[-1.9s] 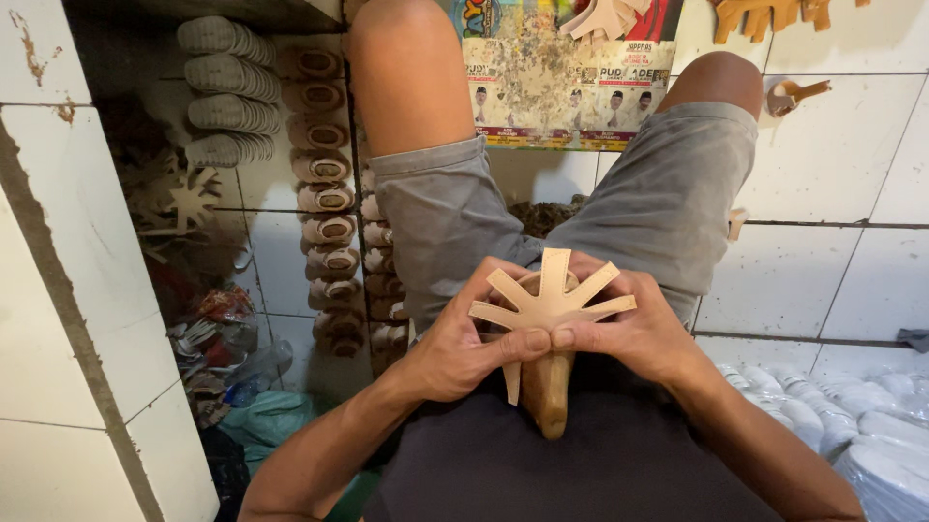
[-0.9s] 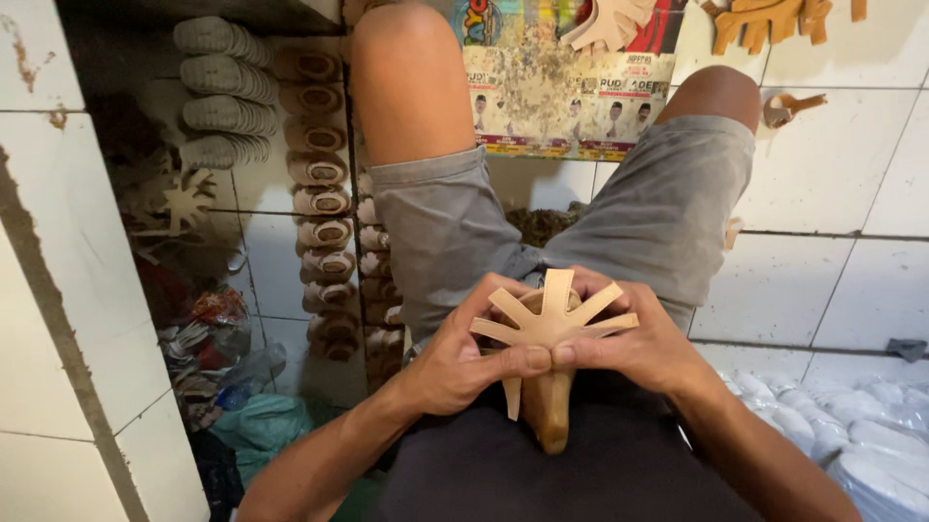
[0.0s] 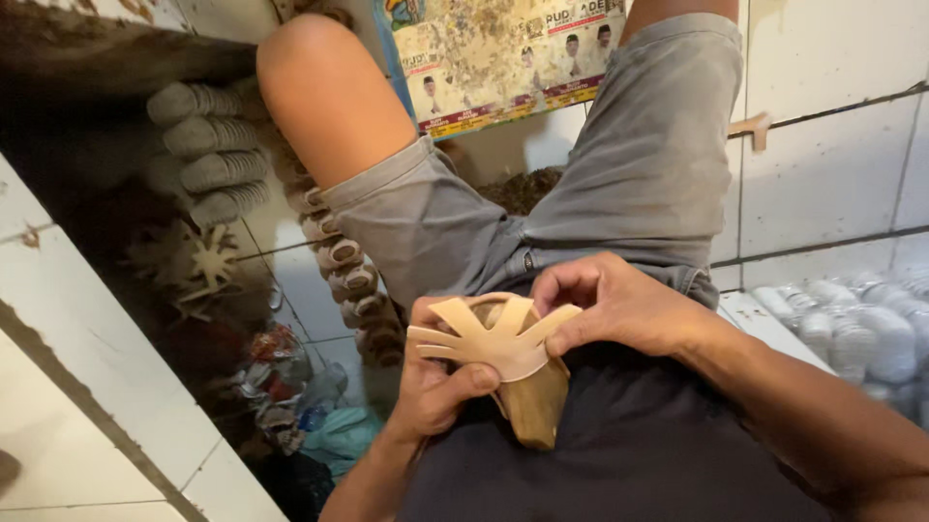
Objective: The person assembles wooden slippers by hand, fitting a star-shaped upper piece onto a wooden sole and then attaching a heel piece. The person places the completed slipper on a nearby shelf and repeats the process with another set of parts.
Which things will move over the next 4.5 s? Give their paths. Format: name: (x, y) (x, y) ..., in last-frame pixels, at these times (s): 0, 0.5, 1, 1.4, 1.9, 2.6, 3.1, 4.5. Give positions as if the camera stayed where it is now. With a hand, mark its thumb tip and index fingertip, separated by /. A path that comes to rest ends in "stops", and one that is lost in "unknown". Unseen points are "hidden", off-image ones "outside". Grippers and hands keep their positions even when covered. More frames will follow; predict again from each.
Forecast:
wooden shoe last with sole: (528, 389) (547, 382) (552, 380) (517, 391) (506, 397) (504, 406) (522, 408) (588, 371)
star-shaped beige upper piece: (496, 345) (534, 308) (536, 305) (483, 346) (465, 352) (460, 368) (488, 361) (601, 304)
left hand: (492, 376)/(472, 309) (529, 344)/(511, 284) (529, 347)/(517, 289) (481, 373)/(458, 308) (459, 376)/(440, 311) (455, 397)/(446, 325) (491, 397)/(479, 340) (528, 300)/(540, 297)
right hand: (552, 353)/(537, 320) (576, 357)/(560, 234) (564, 329)/(546, 273) (533, 356)/(523, 322) (546, 329)/(538, 342) (522, 347)/(515, 351) (536, 348)/(470, 226) (639, 312)/(602, 254)

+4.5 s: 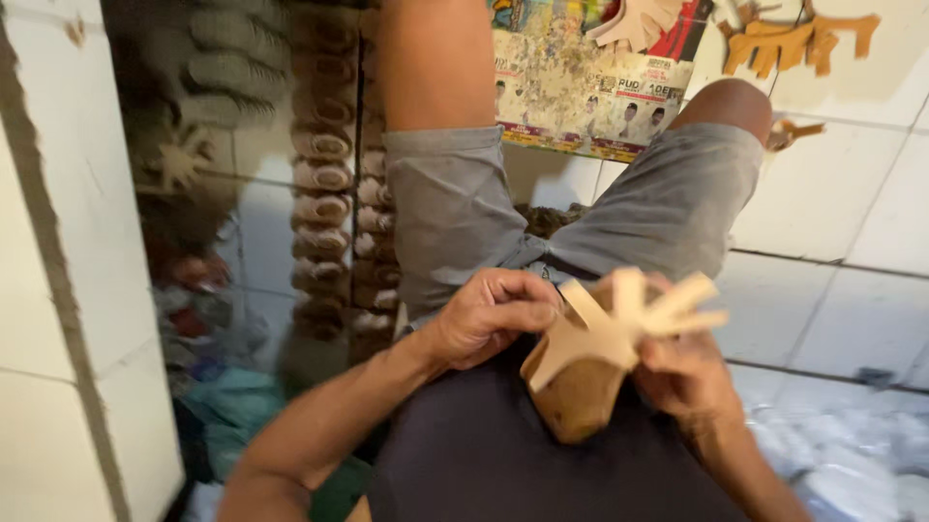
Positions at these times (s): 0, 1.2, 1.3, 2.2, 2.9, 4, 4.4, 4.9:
wooden shoe last with sole: (578, 389) (556, 325) (543, 318) (588, 365) (541, 335) (613, 394) (553, 371) (558, 389)
star-shaped beige upper piece: (610, 334) (573, 264) (558, 256) (611, 314) (559, 269) (654, 437) (562, 322) (579, 341)
left hand: (545, 309)/(555, 310) (514, 262)/(522, 260) (505, 257)/(515, 258) (555, 299)/(564, 303) (510, 272)/(532, 265) (562, 395)/(673, 300) (556, 349)/(545, 261) (572, 348)/(569, 300)
right hand: (646, 349)/(619, 293) (601, 272)/(579, 223) (583, 267)/(573, 215) (655, 322)/(611, 282) (585, 289)/(571, 238) (651, 403)/(612, 335) (562, 357)/(578, 237) (613, 300)/(613, 299)

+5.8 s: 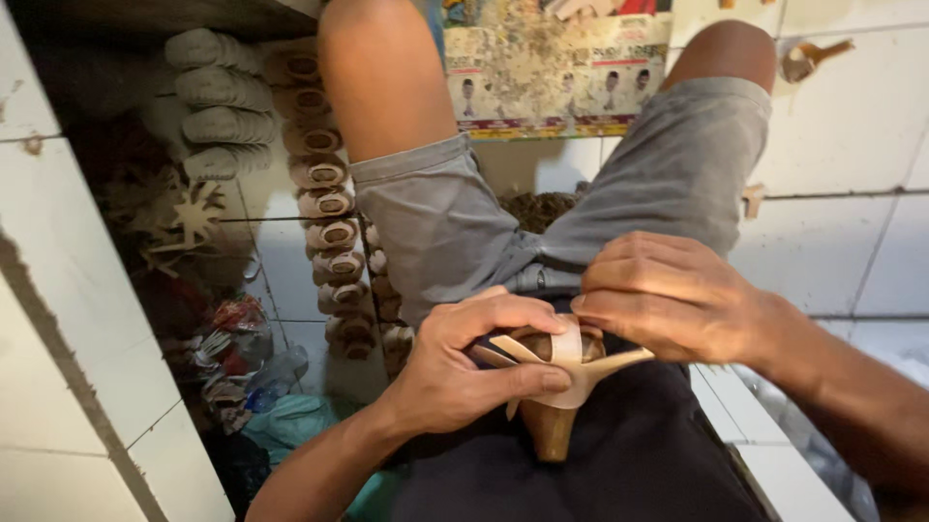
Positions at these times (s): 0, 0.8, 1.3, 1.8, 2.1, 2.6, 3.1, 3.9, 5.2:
wooden shoe last with sole: (550, 406) (564, 419) (558, 426) (532, 397) (528, 395) (533, 413) (538, 397) (548, 408) (564, 400)
star-shaped beige upper piece: (566, 371) (576, 397) (575, 423) (519, 364) (513, 357) (516, 379) (533, 363) (550, 374) (576, 356)
left hand: (554, 384)/(552, 329) (567, 428)/(557, 369) (559, 449)/(548, 383) (499, 363)/(494, 309) (486, 360)/(482, 307) (493, 391)/(495, 334) (516, 362)/(516, 316) (539, 389)/(534, 323) (567, 371)/(528, 268)
right hand: (593, 324)/(587, 300) (613, 402)/(592, 363) (613, 424)/(591, 386) (570, 326)/(555, 306) (557, 318)/(549, 313) (545, 342)/(521, 320) (622, 352)/(566, 284) (587, 321)/(581, 324) (610, 364)/(628, 231)

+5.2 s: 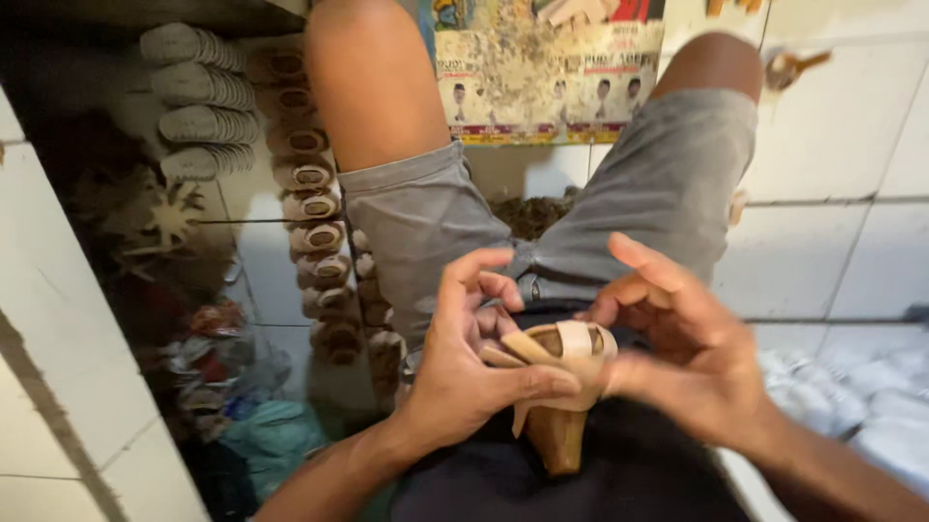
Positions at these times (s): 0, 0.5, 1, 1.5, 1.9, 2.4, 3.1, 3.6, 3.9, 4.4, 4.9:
wooden shoe last with sole: (557, 413) (574, 420) (588, 431) (575, 426) (573, 431) (563, 317) (592, 157) (596, 112) (525, 181) (528, 183) (476, 156)
star-shaped beige upper piece: (569, 368) (584, 384) (608, 398) (582, 388) (583, 423) (595, 279) (611, 66) (572, 62) (481, 136) (518, 113) (478, 102)
left hand: (561, 384)/(521, 278) (529, 348)/(541, 354) (577, 363)/(635, 292) (567, 388)/(551, 370) (562, 392)/(592, 364) (571, 258)/(587, 224) (571, 39)/(620, 28) outside (393, 64)/(517, 71) (525, 190)/(514, 111) (470, 106)/(493, 88)
right hand: (602, 376)/(621, 243) (619, 384)/(630, 242) (654, 417)/(654, 265) (603, 397)/(616, 261) (622, 460)/(636, 298) (630, 238)/(576, 204) (596, 158)/(529, 176) (651, 157)/(608, 126) (521, 245)/(574, 168) (562, 262)/(607, 202) (740, 126)/(767, 105)

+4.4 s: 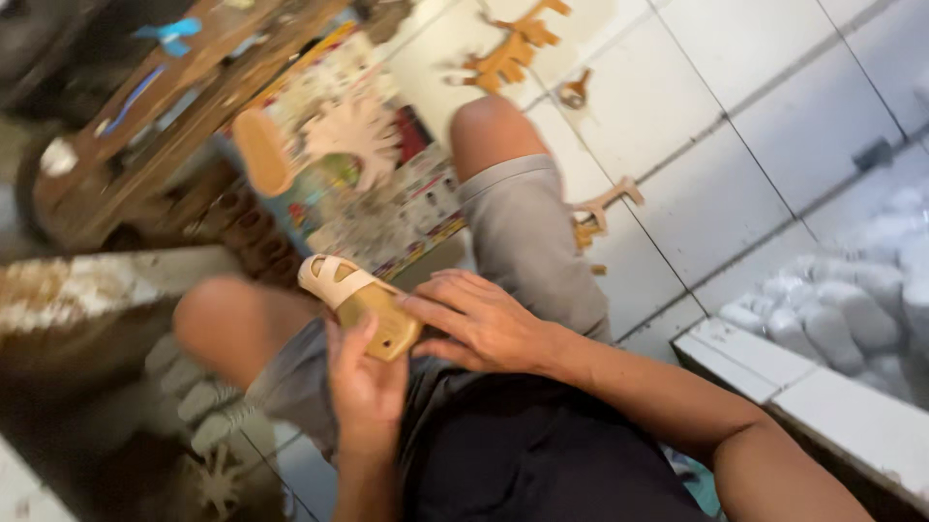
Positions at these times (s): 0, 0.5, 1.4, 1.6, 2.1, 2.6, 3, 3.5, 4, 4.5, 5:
wooden shoe last with sole: (370, 313) (349, 318) (386, 313) (386, 287) (383, 267) (380, 249) stops
star-shaped beige upper piece: (334, 278) (329, 282) (366, 274) (380, 256) (387, 250) (384, 223) stops
beige and tan heel strap: (607, 200) (607, 200) (607, 200) (607, 200) (620, 191) (735, 192) outside (469, 224) (449, 240) (459, 262) (639, 110)
tan heel strap with buckle: (586, 236) (586, 236) (586, 236) (586, 236) (586, 236) (676, 212) (594, 280) hidden hidden hidden hidden
left hand: (364, 321)/(338, 276) (319, 288)/(344, 261) (362, 283)/(364, 271) (393, 273)/(366, 252) (394, 268)/(362, 243) (602, 218)/(578, 155) (676, 203)/(655, 163) (398, 219)/(465, 201) (449, 270)/(443, 236) (461, 283)/(456, 258) (504, 297)/(532, 261)
right hand: (424, 350)/(404, 298) (542, 163)/(550, 139) (560, 144)/(569, 128) (584, 205)/(587, 189) (592, 182)/(603, 185) (725, 133)/(711, 156) outside (559, 274)/(549, 267) (485, 271)/(482, 256) (490, 277)/(489, 266) (677, 115)/(670, 119)

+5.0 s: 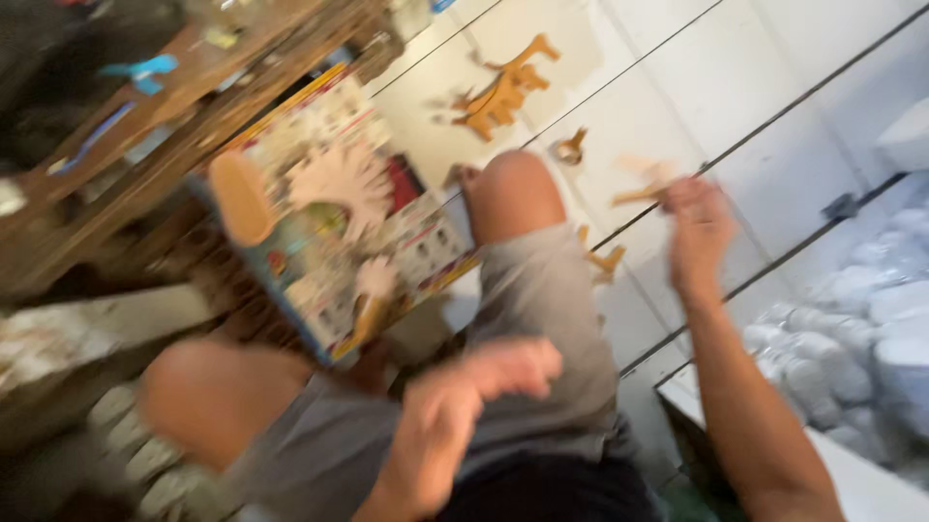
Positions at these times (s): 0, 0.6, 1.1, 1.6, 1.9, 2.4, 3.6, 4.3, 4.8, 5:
wooden shoe last with sole: (370, 304) (370, 304) (370, 304) (370, 304) (370, 304) (370, 304) (402, 291) (391, 268) (388, 284) (390, 285)
star-shaped beige upper piece: (376, 277) (376, 277) (376, 277) (376, 277) (376, 277) (376, 277) (392, 270) (347, 245) (342, 273) (345, 281)
beige and tan heel strap: (643, 183) (525, 101) (525, 101) hidden hidden hidden hidden hidden hidden hidden
beige and tan heel strap: (525, 57) (525, 57) (534, 0) (476, 174) (399, 291) (414, 333) (491, 269) (455, 279) (428, 290) (435, 288)
left hand: (514, 394)/(541, 350) (556, 255)/(556, 215) (495, 181)/(517, 166) (422, 196)/(437, 169) (333, 333)/(346, 306) (394, 377)/(395, 366) (414, 286)/(378, 277) (352, 279)/(358, 254) (386, 302)/(372, 269) (366, 317)/(368, 281)
right hand: (676, 184)/(669, 186) (484, 68)/(486, 50) outside (542, 132)/(547, 115) (451, 268)/(449, 261) (436, 348)/(412, 301) (503, 295)/(505, 292) (463, 316)/(472, 295) (420, 345)/(399, 281) (420, 337)/(405, 279)

